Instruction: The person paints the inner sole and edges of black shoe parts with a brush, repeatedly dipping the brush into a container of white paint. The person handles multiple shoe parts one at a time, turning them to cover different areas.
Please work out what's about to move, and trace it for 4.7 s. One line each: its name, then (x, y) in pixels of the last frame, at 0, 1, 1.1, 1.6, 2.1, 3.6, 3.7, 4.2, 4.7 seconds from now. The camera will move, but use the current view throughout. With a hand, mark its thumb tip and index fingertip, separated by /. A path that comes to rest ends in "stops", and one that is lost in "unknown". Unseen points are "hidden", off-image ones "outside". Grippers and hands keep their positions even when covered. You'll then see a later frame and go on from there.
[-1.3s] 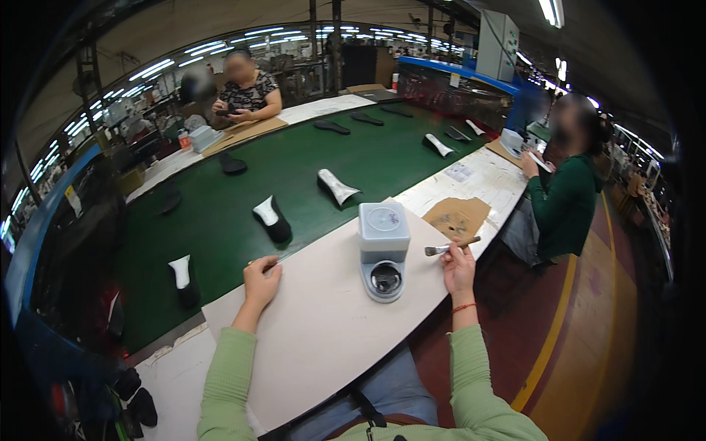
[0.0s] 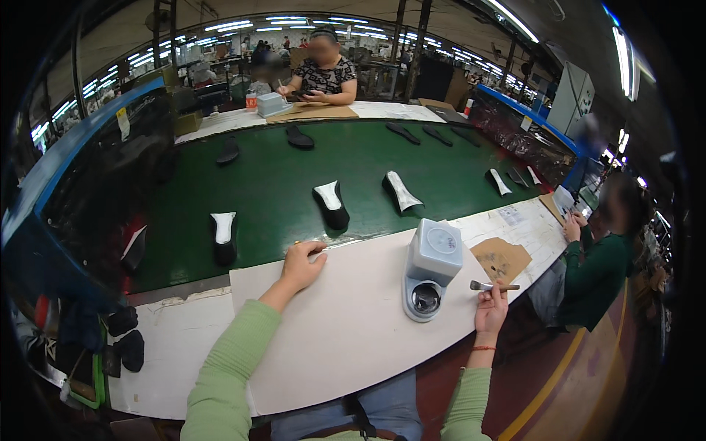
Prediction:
black wedge shoe part with white inner sole: (224, 237) (224, 237) (224, 237) (231, 235) (245, 220) (351, 364) (356, 363) (369, 377) (368, 379)
wooden-handled paintbrush: (494, 287) (492, 285) (493, 286) (496, 284) (493, 285) (447, 290) (443, 299) (438, 347) (446, 347)
left hand: (324, 256)/(323, 247) (324, 254)/(324, 245) (317, 250)/(317, 241) (225, 232)/(210, 231) (251, 222)/(246, 219) (341, 367)/(343, 330) (348, 369)/(348, 330) (365, 387)/(361, 339) (361, 390)/(361, 337)
right hand: (497, 287)/(499, 279) (496, 285)/(497, 279) (497, 286)/(498, 279) (500, 284)/(500, 276) (497, 284)/(498, 276) (445, 290)/(448, 276) (447, 297)/(447, 282) (410, 359)/(458, 333) (436, 362)/(470, 318)

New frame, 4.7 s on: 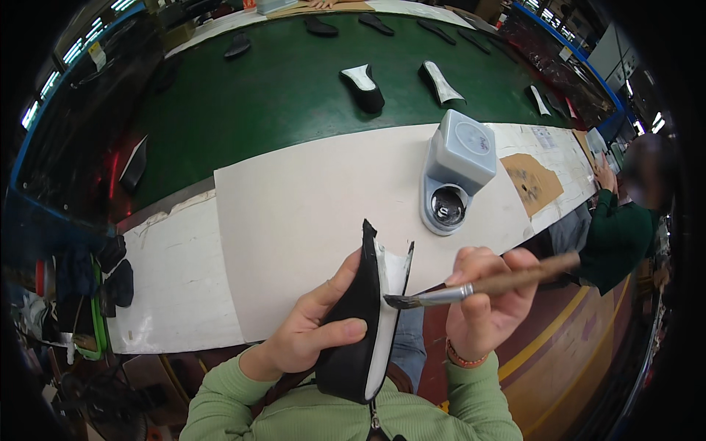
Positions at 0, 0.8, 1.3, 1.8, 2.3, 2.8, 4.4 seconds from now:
black wedge shoe part with white inner sole: (368, 318) (374, 337) (377, 349) (374, 333) (372, 324) (369, 315) (368, 311)
wooden-handled paintbrush: (480, 287) (501, 258) (503, 244) (508, 246) (486, 271) (484, 276) (470, 319)
right hand: (462, 306)/(516, 250) (493, 269)/(537, 209) (494, 254)/(536, 191) (492, 261)/(548, 198) (447, 282)/(535, 244) (453, 296)/(530, 239) (419, 322)/(503, 304)

